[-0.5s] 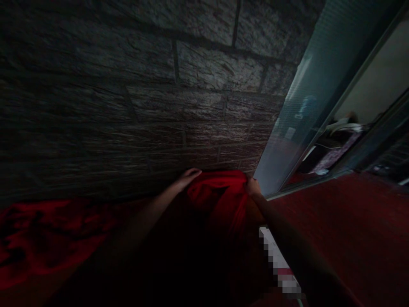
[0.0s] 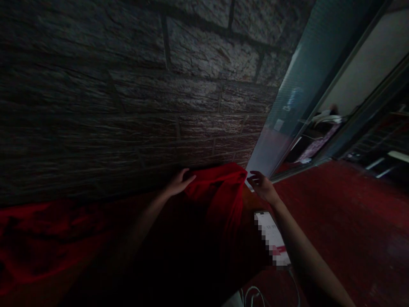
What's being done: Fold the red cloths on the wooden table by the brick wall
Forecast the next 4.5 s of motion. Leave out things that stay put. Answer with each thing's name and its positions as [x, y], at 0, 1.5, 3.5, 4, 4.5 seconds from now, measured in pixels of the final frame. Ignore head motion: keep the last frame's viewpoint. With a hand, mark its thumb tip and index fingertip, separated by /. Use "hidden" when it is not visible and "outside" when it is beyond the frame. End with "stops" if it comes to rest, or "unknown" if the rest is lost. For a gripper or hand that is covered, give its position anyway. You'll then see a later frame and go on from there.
left hand: [194, 176]/[190, 170] [192, 180]/[192, 179] [189, 191]/[197, 175] [193, 174]/[198, 171] [200, 189]/[203, 179]
right hand: [247, 179]/[247, 173] [240, 208]/[242, 198] [241, 177]/[238, 173] [242, 160]/[240, 159] [230, 174]/[227, 168]

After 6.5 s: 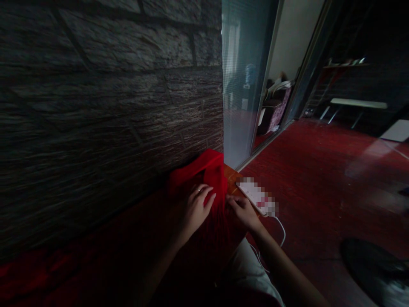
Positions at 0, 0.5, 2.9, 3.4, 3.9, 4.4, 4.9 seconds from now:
left hand: [215, 197]/[216, 196] [229, 199]/[230, 192] [218, 192]/[220, 186] [209, 190]/[216, 182] [216, 194]/[213, 190] [213, 192]/[215, 188] [209, 190]/[210, 184]
right hand: [224, 200]/[222, 208] [218, 175]/[225, 184] [220, 149]/[214, 149] unknown

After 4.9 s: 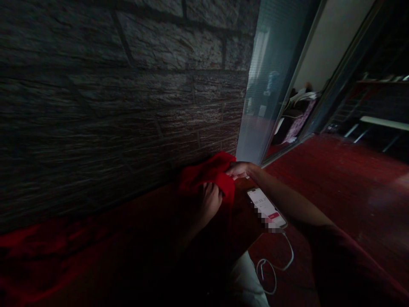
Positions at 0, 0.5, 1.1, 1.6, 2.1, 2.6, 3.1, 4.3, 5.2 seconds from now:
red fringed scarf: [211, 175] [212, 175] [211, 179] [211, 179] [210, 183] [211, 182] [211, 182] [214, 178] [211, 177]

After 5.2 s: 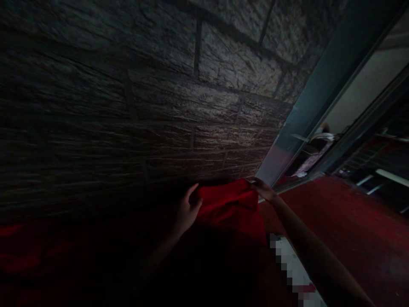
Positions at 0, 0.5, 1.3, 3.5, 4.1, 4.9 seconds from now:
left hand: [201, 199]/[199, 187] [199, 195]/[203, 191] [218, 196]/[221, 190] [208, 205]/[213, 191] [208, 211]/[211, 196] [208, 234]/[211, 199]
right hand: [249, 184]/[247, 181] [244, 181]/[243, 180] [228, 220]/[228, 201] unknown

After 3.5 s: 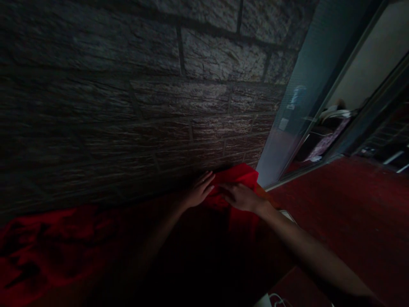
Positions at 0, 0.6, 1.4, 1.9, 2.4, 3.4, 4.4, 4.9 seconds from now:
left hand: [211, 187]/[215, 176] [212, 193]/[214, 181] [213, 211]/[214, 183] [215, 203]/[215, 182] [214, 204]/[219, 188] [203, 201]/[200, 181] [202, 190]/[204, 185] [205, 190]/[204, 186]

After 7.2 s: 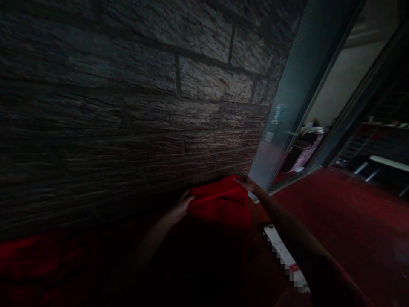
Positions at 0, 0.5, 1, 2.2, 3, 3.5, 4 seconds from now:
red fringed scarf: [222, 207] [222, 208] [231, 215] [236, 217] [230, 210] [233, 213] [230, 212]
right hand: [233, 177]/[234, 181] [250, 185]/[251, 184] [249, 229]/[247, 218] [257, 232]/[254, 228] [241, 238]/[242, 250] [249, 238]/[247, 245] [247, 225]/[245, 231]

